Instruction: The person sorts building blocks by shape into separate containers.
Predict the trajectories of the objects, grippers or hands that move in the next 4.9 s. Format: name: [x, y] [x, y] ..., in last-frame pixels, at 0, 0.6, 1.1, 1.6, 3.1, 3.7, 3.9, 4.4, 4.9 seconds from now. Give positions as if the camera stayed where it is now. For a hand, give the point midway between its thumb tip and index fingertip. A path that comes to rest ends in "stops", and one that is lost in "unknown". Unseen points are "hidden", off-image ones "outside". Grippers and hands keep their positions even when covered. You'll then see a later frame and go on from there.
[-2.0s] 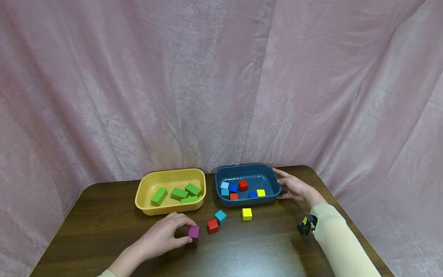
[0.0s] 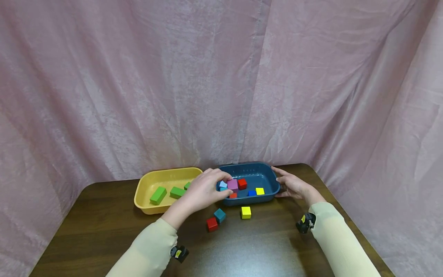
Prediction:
purple cube: [233, 185] [237, 178] [240, 178] [242, 180] [246, 194] stops
left hand: [230, 186] [235, 178] [238, 178] [240, 181] [242, 183] [244, 180] [244, 179] [242, 180] [240, 182]

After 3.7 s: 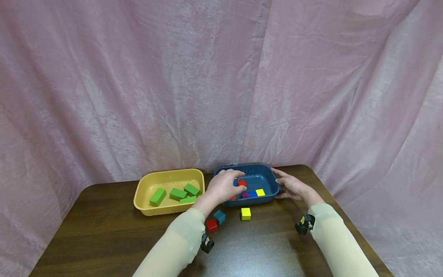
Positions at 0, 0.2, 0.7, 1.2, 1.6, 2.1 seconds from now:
left hand: [244, 181] [244, 181] [241, 181] [240, 183] [231, 187] [216, 198]

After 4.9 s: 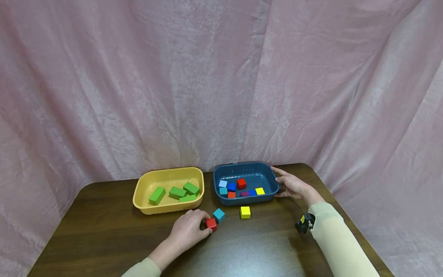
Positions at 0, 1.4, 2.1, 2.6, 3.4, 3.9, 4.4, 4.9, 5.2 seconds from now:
red cube: [211, 224] [215, 216] [222, 197] [226, 187] [235, 179] [237, 177] [239, 180] stops
left hand: [209, 225] [213, 217] [220, 197] [223, 188] [233, 180] [234, 180] [236, 181] stops

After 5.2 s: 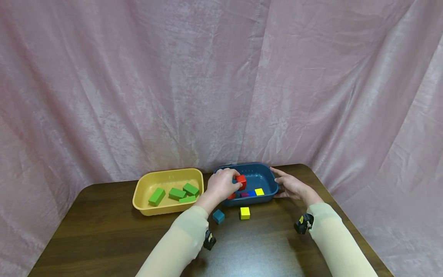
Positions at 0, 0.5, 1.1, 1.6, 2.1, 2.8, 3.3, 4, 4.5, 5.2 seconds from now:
left hand: [238, 181] [238, 177] [237, 175] [231, 178] [223, 191] [212, 216] [213, 218] [216, 216] [217, 217] [217, 220]

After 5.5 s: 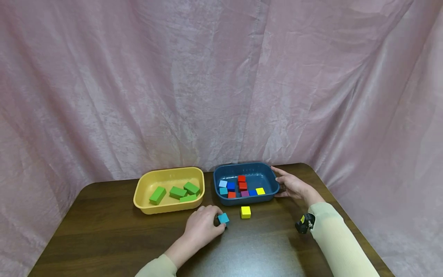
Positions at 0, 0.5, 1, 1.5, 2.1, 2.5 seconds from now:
teal cube: [224, 219] [229, 220] [230, 212] [227, 195] [226, 175] [227, 172]
left hand: [222, 220] [227, 221] [227, 214] [225, 196] [225, 177] [225, 173]

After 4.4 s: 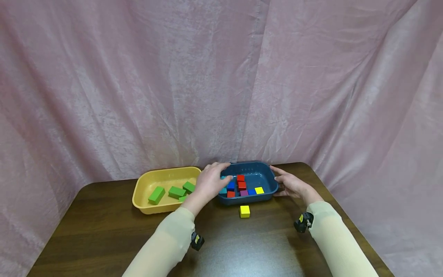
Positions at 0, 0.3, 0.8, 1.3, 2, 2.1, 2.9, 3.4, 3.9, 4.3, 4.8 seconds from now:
yellow cube: [244, 212] [244, 212] [244, 212] [244, 212] [244, 212] [245, 212] [248, 215] [248, 215] [249, 218] [253, 216] [254, 206]
left hand: [229, 170] [235, 172] [246, 178] [253, 189] [247, 209] [245, 211] [245, 216] [245, 215] [246, 217] [250, 215] [251, 206]

